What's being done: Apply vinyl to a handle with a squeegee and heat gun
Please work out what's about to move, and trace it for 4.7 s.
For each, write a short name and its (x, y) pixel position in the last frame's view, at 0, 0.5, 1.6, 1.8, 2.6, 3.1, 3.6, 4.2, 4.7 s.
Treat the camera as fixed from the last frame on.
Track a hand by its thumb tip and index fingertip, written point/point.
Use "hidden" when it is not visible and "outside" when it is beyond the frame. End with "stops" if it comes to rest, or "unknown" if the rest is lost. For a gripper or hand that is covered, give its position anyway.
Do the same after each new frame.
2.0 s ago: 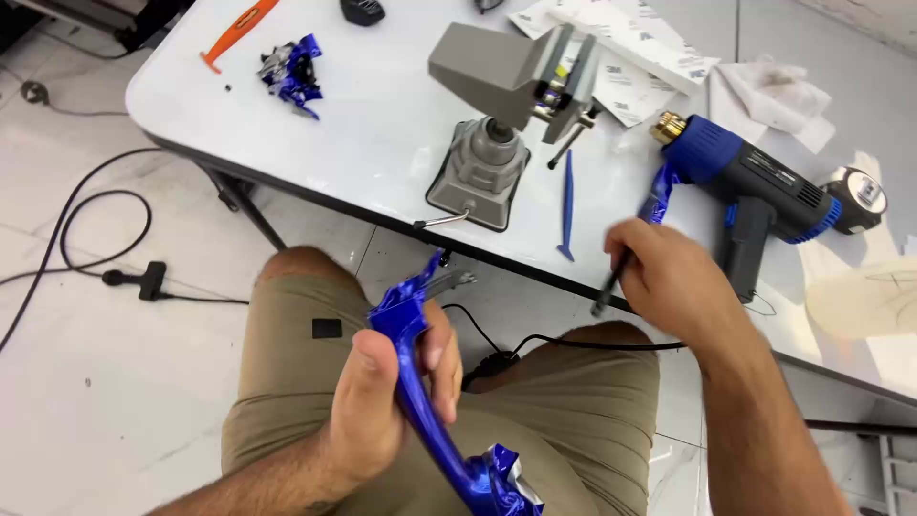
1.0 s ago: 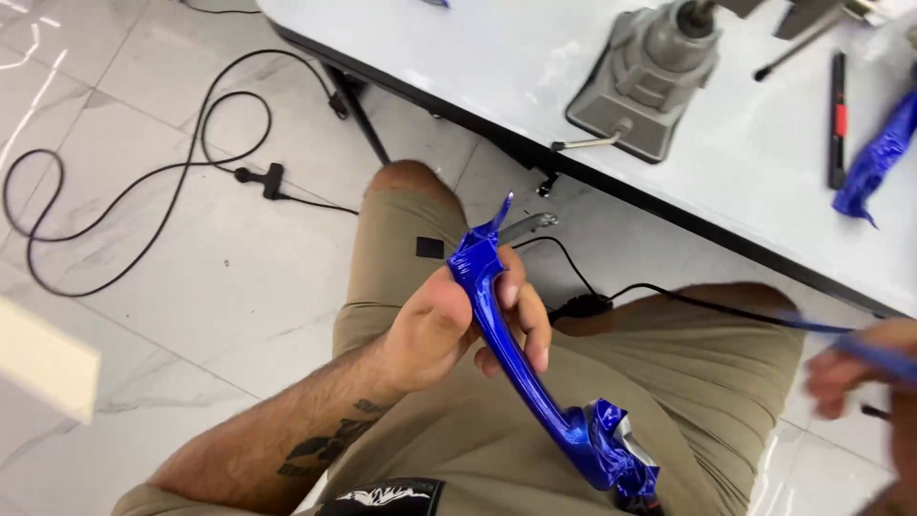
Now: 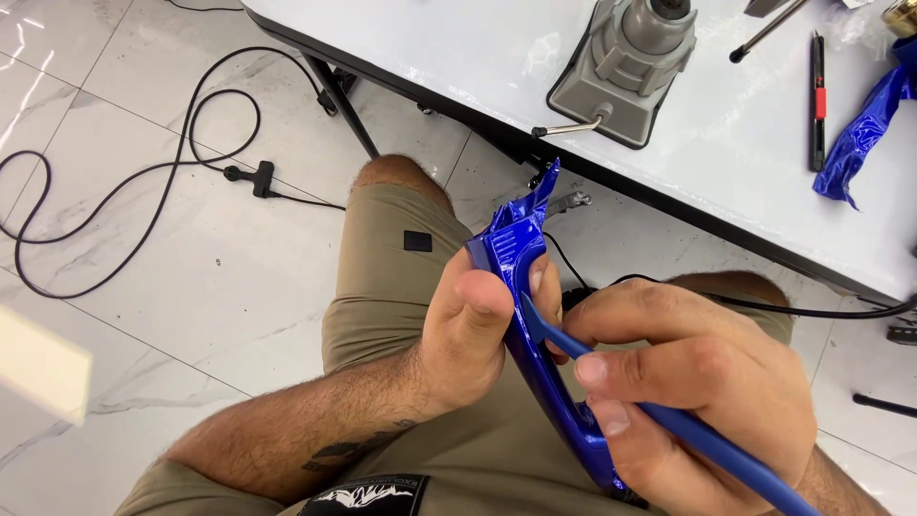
blue vinyl-wrapped car door handle: (545, 376) (551, 383) (546, 382) (545, 384) (541, 387) (539, 387) (508, 360) (585, 357) (613, 338)
blue plastic stick squeegee: (691, 430) (696, 435) (769, 422) (704, 427) (685, 429) (698, 430) (666, 376) (744, 431) (649, 438)
left hand: (475, 293)/(541, 306) (487, 301)/(545, 334) (474, 303)/(544, 312) (477, 309)/(559, 317) (471, 309)/(546, 313) (468, 313)/(536, 310) (418, 275)/(516, 294) (531, 377)/(547, 339) (555, 378)/(564, 332)
right hand: (602, 397)/(601, 379) (604, 388)/(606, 377) (635, 391)/(619, 373) (611, 381)/(614, 345) (592, 375)/(602, 348) (596, 376)/(585, 355) (599, 395)/(620, 348) (709, 431)/(709, 344) (612, 430)/(612, 404)

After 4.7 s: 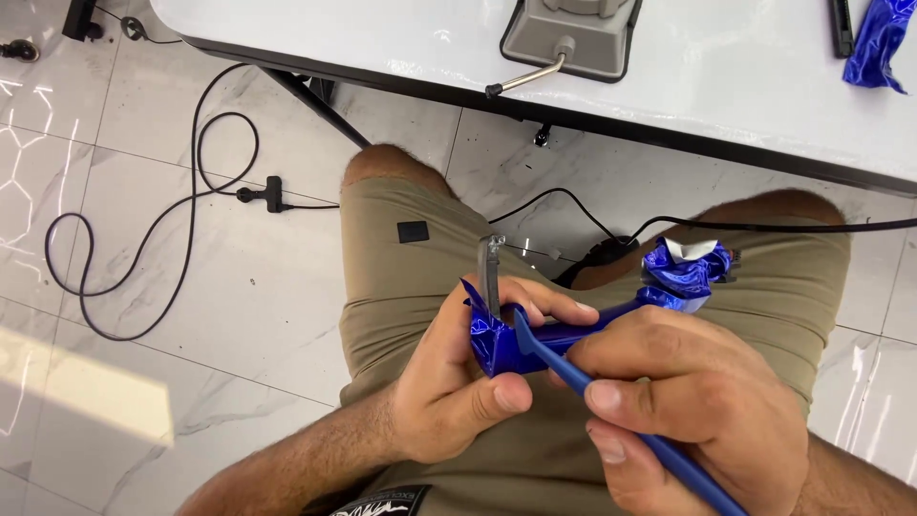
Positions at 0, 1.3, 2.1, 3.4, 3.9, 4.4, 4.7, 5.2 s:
blue vinyl-wrapped car door handle: (587, 327) (579, 343) (578, 342) (590, 356) (582, 364) (580, 375) stops
blue plastic stick squeegee: (645, 436) (712, 405) (616, 439) (634, 462) (614, 464) (625, 471) (608, 477) (615, 472)
left hand: (518, 388)/(537, 324) (515, 364)/(520, 326) (514, 379)/(530, 323) (512, 385)/(530, 334) (509, 381)/(526, 338) (501, 394)/(530, 344) stops
right hand: (608, 425)/(600, 400) (678, 401)/(700, 359) (559, 405)/(584, 395) (576, 438)/(599, 438) (567, 434)/(595, 444) (582, 458)/(602, 462) (567, 457)/(591, 466) (578, 452)/(603, 464)

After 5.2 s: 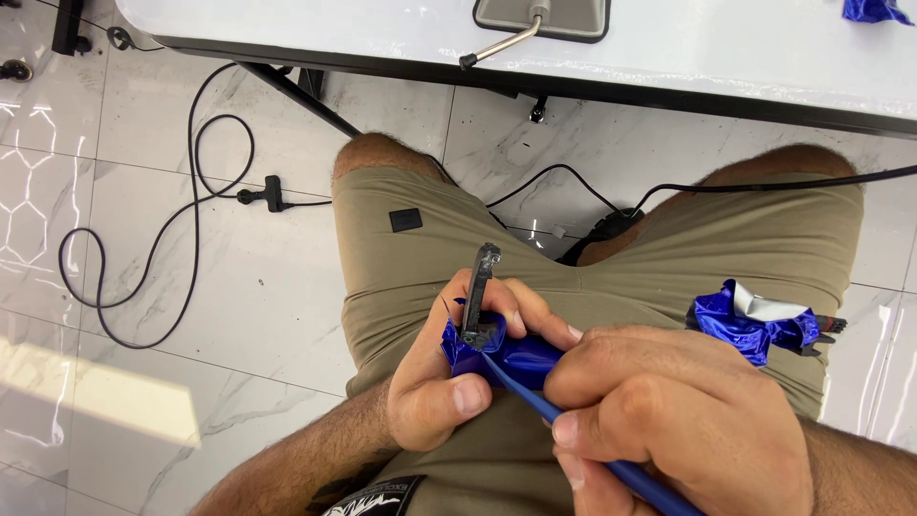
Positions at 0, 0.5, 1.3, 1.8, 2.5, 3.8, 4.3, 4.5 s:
blue vinyl-wrapped car door handle: (559, 358) (563, 358) (575, 347) (550, 380) (535, 379) (546, 389) (540, 376) (541, 375)
blue plastic stick squeegee: (602, 453) (614, 453) (608, 460) (753, 373) (675, 430) (692, 466) (641, 454) (646, 454)
left hand: (482, 387)/(514, 331) (478, 386)/(513, 331) (489, 363)/(516, 324) (443, 314)/(514, 315) (431, 324)/(511, 313) (441, 311)/(507, 318) (446, 299)/(510, 306) (446, 290)/(511, 305)
right hand: (562, 434)/(590, 445) (566, 442)/(584, 436) (572, 425)/(587, 442) (635, 395)/(605, 356) (582, 409)/(568, 384) (617, 448)/(600, 420) (564, 422)/(555, 397) (570, 417)/(573, 407)

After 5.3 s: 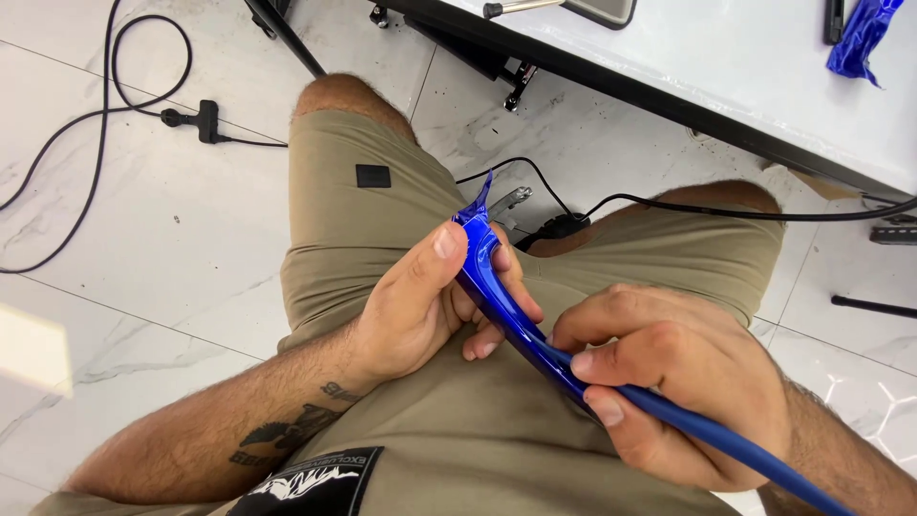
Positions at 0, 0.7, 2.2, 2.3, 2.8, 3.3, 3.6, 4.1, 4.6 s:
blue vinyl-wrapped car door handle: (533, 344) (542, 347) (505, 265) (503, 265) (506, 262) (512, 274) (517, 275) stops
blue plastic stick squeegee: (702, 427) (703, 456) (698, 446) (696, 443) (666, 423) (655, 431) (675, 438) (710, 424) (704, 424)
left hand: (450, 228)/(506, 273) (459, 215)/(510, 271) (417, 126)/(510, 204) (417, 128)/(510, 201) (434, 120)/(521, 189) (454, 127)/(526, 200) (466, 129)/(531, 203) (467, 126)/(535, 198) (470, 125)/(532, 206)
right hand: (602, 395)/(589, 371) (633, 418)/(623, 414) (644, 430)/(598, 386) (631, 417)/(590, 378) (602, 396)/(574, 364) (591, 393)/(571, 380) (608, 405)/(587, 395) (635, 400)/(599, 376) (626, 401)/(593, 381)

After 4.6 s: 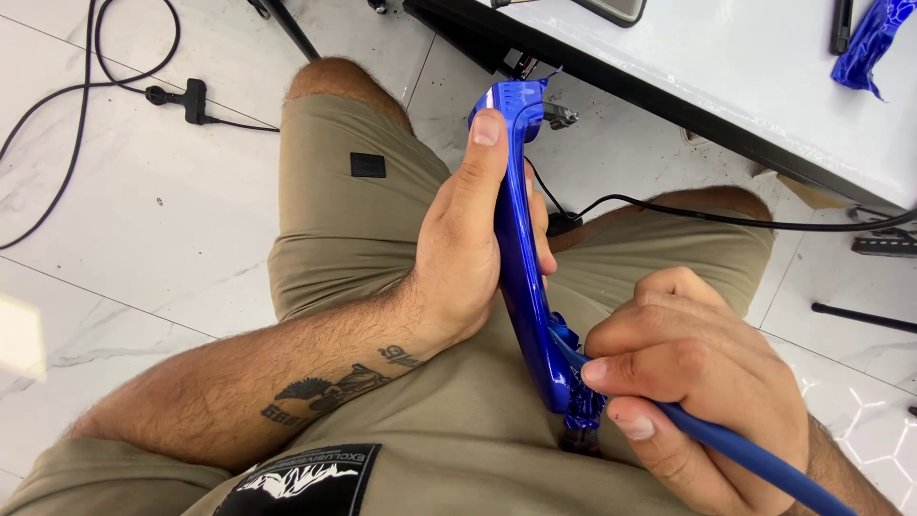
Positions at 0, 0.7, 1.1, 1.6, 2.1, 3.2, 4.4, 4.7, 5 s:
blue plastic stick squeegee: (708, 434) (707, 434) (779, 388) (679, 447) (667, 452) (814, 332) (807, 352) (799, 346) (808, 347)
left hand: (479, 117)/(536, 204) (493, 120)/(539, 208) (482, 113)/(538, 196) (461, 121)/(532, 203) (464, 128)/(532, 213) (463, 125)/(534, 202) (462, 151)/(542, 228) (465, 157)/(541, 230) (464, 159)/(539, 234)
right hand: (629, 408)/(595, 386) (625, 408)/(598, 396) (699, 407)/(642, 359) (642, 469)/(616, 407) (601, 446)/(600, 401) (685, 369)/(650, 351) (687, 388)/(660, 378) (667, 388)/(647, 378) (684, 405)/(653, 395)

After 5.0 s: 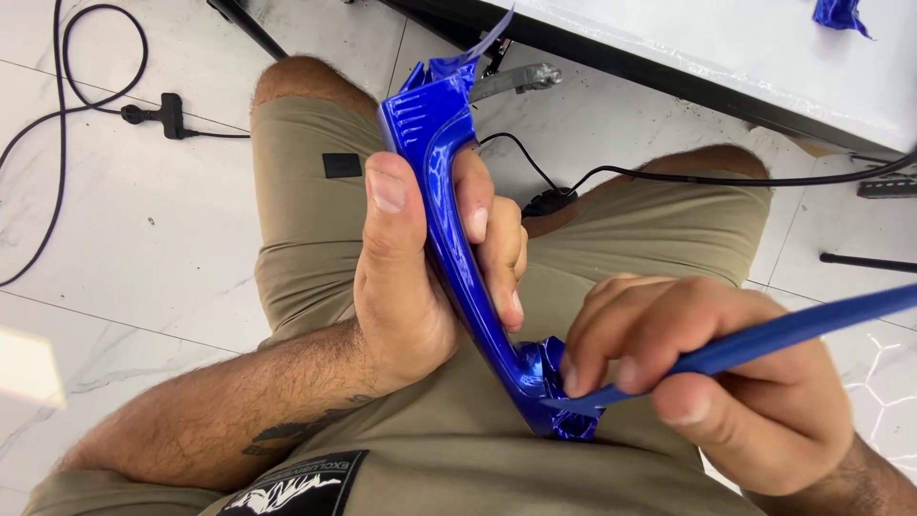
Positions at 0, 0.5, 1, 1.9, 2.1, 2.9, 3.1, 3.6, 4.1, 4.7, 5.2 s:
blue vinyl-wrapped car door handle: (460, 272) (458, 275) (476, 271) (402, 241) (413, 231) (429, 250) (403, 265) (396, 258) (428, 344) (455, 309) (428, 285)
blue plastic stick squeegee: (738, 347) (730, 345) (819, 270) outside outside outside outside outside outside outside outside
black and red utility knife: outside outside outside outside outside (805, 252) (794, 347) (627, 368) (769, 337) outside (832, 26)
left hand: (375, 170)/(482, 234) (373, 167)/(481, 231) (377, 155)/(489, 219) (263, 89)/(409, 169) (275, 81)/(431, 164) (320, 137)/(443, 187) (281, 154)/(418, 208) (297, 242)/(416, 215) (500, 456)/(533, 370) (553, 370)/(548, 306) (517, 352)/(522, 287)
right hand: (640, 402)/(613, 391) (621, 396)/(603, 376) (735, 355)/(723, 245) outside outside unknown

